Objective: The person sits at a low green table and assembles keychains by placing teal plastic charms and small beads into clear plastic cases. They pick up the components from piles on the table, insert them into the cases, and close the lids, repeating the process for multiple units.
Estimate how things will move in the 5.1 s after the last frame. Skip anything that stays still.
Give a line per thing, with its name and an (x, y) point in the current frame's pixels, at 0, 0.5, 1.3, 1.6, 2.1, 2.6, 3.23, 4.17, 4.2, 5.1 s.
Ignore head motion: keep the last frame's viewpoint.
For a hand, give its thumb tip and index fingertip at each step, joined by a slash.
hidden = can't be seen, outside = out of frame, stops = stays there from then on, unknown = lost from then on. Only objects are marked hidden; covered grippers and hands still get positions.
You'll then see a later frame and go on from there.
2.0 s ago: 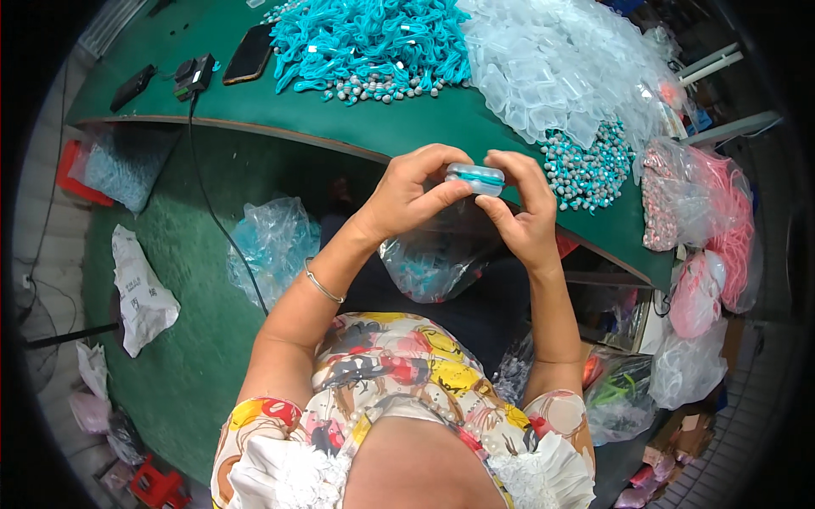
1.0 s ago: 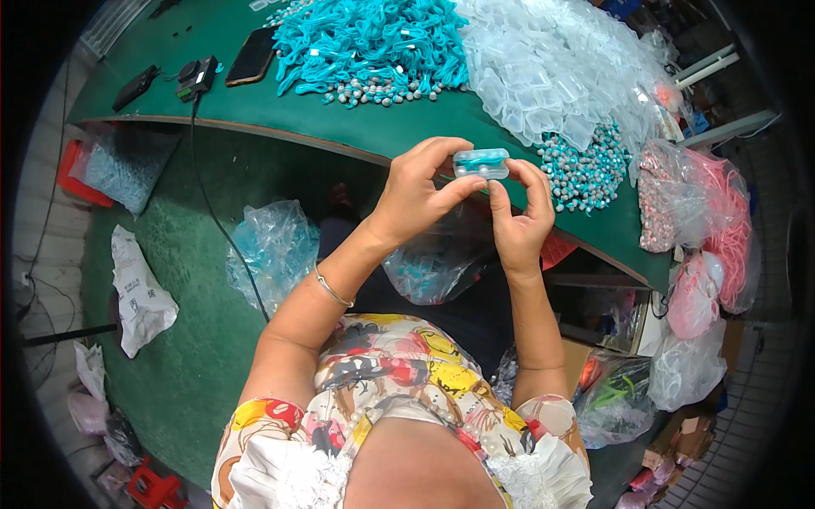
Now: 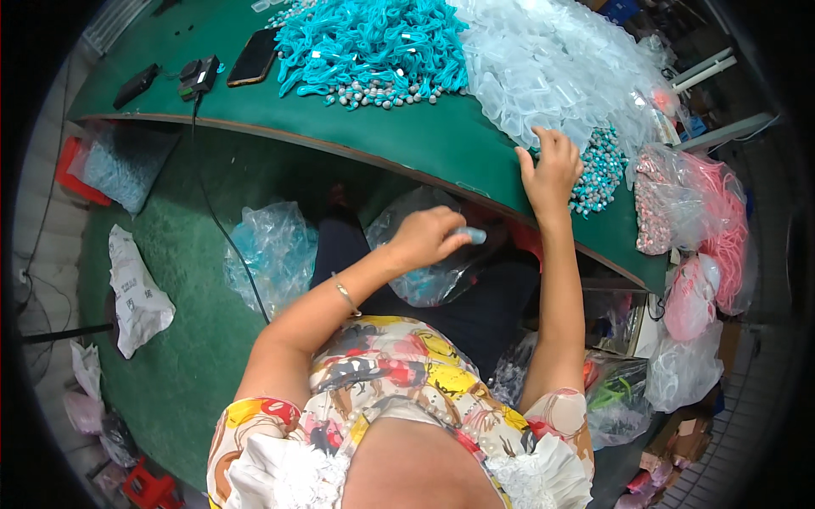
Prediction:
left hand: (466, 239)/(460, 226) (464, 230)/(465, 220) (432, 132)/(424, 127) (427, 136)/(430, 128) (463, 173)/(466, 165) (458, 180)/(456, 162) (460, 182)/(459, 161) (459, 181)/(459, 152) (459, 181)/(459, 152) (464, 180)/(467, 147)
right hand: (521, 147)/(531, 135) (520, 153)/(520, 142) (542, 171)/(544, 162) (536, 147)/(539, 140) (511, 170)/(513, 164) (476, 177)/(478, 173) (456, 71)/(445, 66) (479, 168)/(481, 163) (478, 169)/(480, 165) (483, 177)/(488, 159)

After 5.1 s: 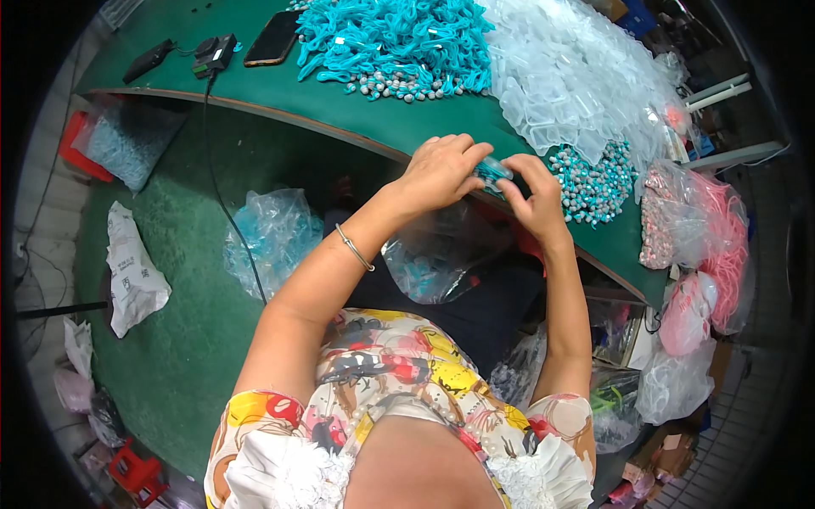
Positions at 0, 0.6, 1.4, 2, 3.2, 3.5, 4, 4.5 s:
clear plastic case: (493, 174) (501, 209) hidden hidden hidden hidden hidden hidden
clear plastic case: hidden hidden (497, 156) (491, 156) (490, 156) (478, 161) (480, 155) (477, 154)
teal cord bundle: hidden hidden hidden hidden hidden hidden (490, 104) (476, 159)
left hand: (482, 180)/(489, 148) (496, 211)/(480, 204) (440, 97)/(441, 93) (448, 122)/(446, 114) (476, 179)/(484, 151) (464, 177)/(468, 148) stops
right hand: (502, 179)/(509, 162) (507, 119)/(518, 103) (510, 142)/(509, 127) (557, 176)/(559, 168) (502, 155)/(503, 151) (450, 87)/(459, 82) (501, 115)/(500, 108) (497, 166)/(495, 159)

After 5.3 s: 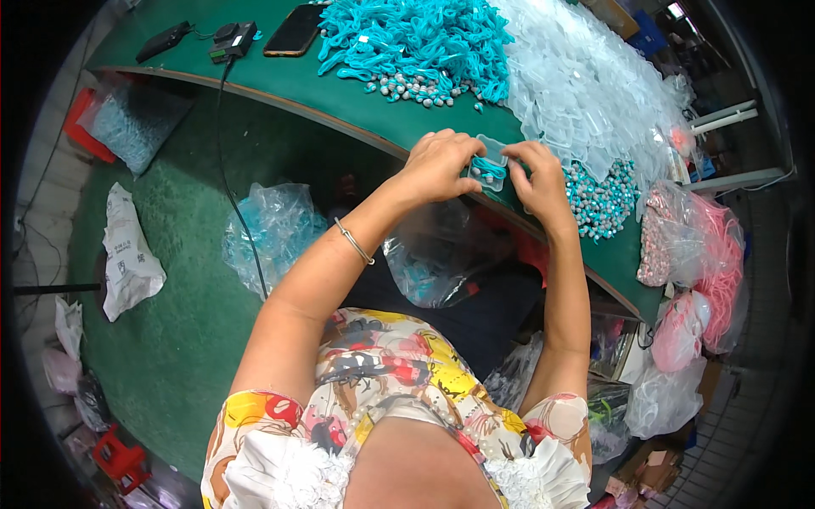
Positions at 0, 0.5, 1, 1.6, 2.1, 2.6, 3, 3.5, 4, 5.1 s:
clear plastic case: (489, 164) (489, 168) (492, 178) (464, 249) hidden hidden hidden hidden hidden hidden
clear plastic case: (545, 199) (545, 199) (545, 199) (538, 196) (511, 184) (506, 181) (506, 181) (509, 178) (510, 182) (495, 171)
left hand: (474, 187)/(479, 156) (478, 186)/(486, 145) (487, 181)/(479, 169) (464, 251)/(454, 243) (485, 171)/(486, 166) (479, 122)/(479, 114) (474, 138)/(473, 132) (501, 192)/(497, 186) (494, 202)/(504, 173) (484, 194)/(489, 164)
right hand: (511, 164)/(506, 153) (504, 169)/(512, 154) (493, 190)/(499, 173) (538, 208)/(552, 195) (515, 194)/(517, 179) (579, 218)/(581, 211) (555, 214)/(558, 209) (519, 200)/(519, 197) (535, 190)/(532, 182) (516, 143)/(515, 130)

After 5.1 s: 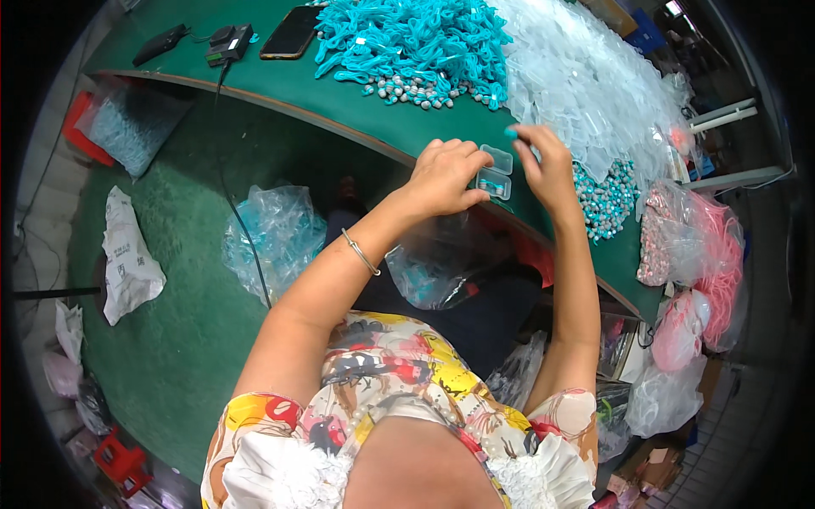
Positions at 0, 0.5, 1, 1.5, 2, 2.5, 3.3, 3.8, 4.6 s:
clear plastic case: (494, 172) (489, 171) (493, 173) (497, 179) (502, 212) hidden hidden hidden hidden
clear plastic case: hidden hidden hidden hidden hidden (543, 153) (500, 177) stops
teal cord bundle: (512, 134) (487, 178) (490, 181) hidden hidden hidden hidden hidden hidden
left hand: (482, 195)/(488, 165) (478, 195)/(484, 164) (480, 195)/(488, 156) (490, 184)/(488, 167) (495, 212)/(493, 204) (452, 262)/(447, 252) (450, 100)/(451, 100) (453, 107)/(460, 105) (488, 170)/(490, 160)
right hand: (514, 143)/(514, 131) (505, 175)/(504, 167) (508, 167)/(516, 152) (499, 190)/(508, 171) (552, 163)/(552, 152) (550, 146)/(550, 139) (557, 196)/(557, 191) (557, 225)/(564, 220) (543, 213)/(545, 208)

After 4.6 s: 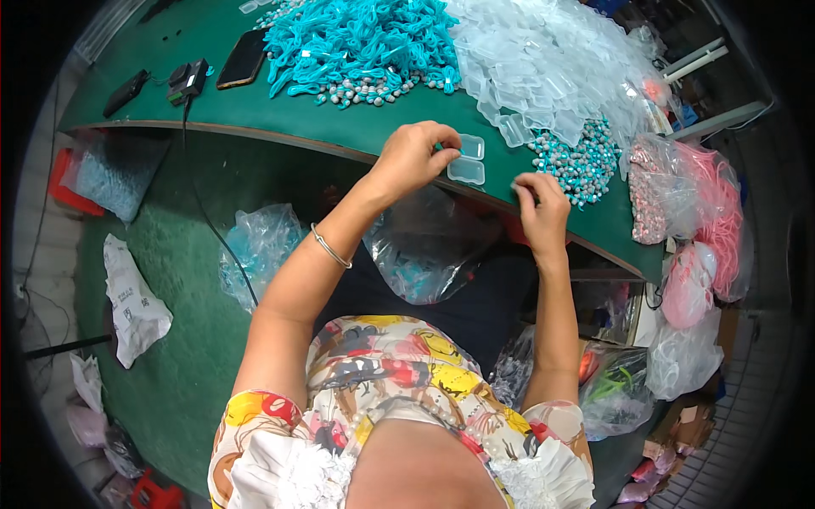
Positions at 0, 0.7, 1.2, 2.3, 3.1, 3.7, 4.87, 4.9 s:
clear plastic case: (466, 159) (463, 158) (460, 155) (459, 153) (461, 166) (461, 180) hidden hidden
left hand: (454, 154)/(454, 144) (459, 182)/(460, 156) (449, 180)/(448, 152) (449, 179)/(445, 149) (451, 178)/(456, 143) (455, 177)/(445, 170) (440, 94)/(435, 91) (441, 93)/(436, 91)
right hand: (520, 187)/(520, 182) (483, 155)/(469, 137) (446, 88)/(458, 86) (477, 161)/(477, 157) (476, 172)/(480, 160) (463, 186)/(465, 175) (502, 125)/(504, 122) (501, 125)/(504, 122)

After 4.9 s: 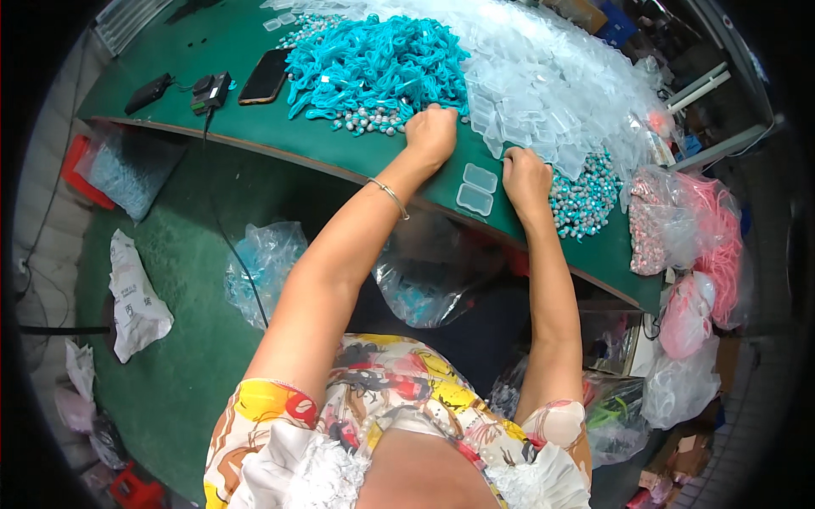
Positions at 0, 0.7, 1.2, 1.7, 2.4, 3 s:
teal cord bundle: hidden hidden hidden (484, 158) (461, 191) hidden
left hand: (451, 125)/(446, 124) (463, 203)/(466, 186) (455, 207)/(456, 179) (455, 206)/(455, 179) (451, 208)/(452, 180) (460, 200)/(460, 176)
right hand: (506, 159)/(509, 156) (483, 201)/(484, 197) (469, 112)/(467, 103) (498, 166)/(496, 156) (493, 179)/(482, 167) (473, 200)/(474, 181)

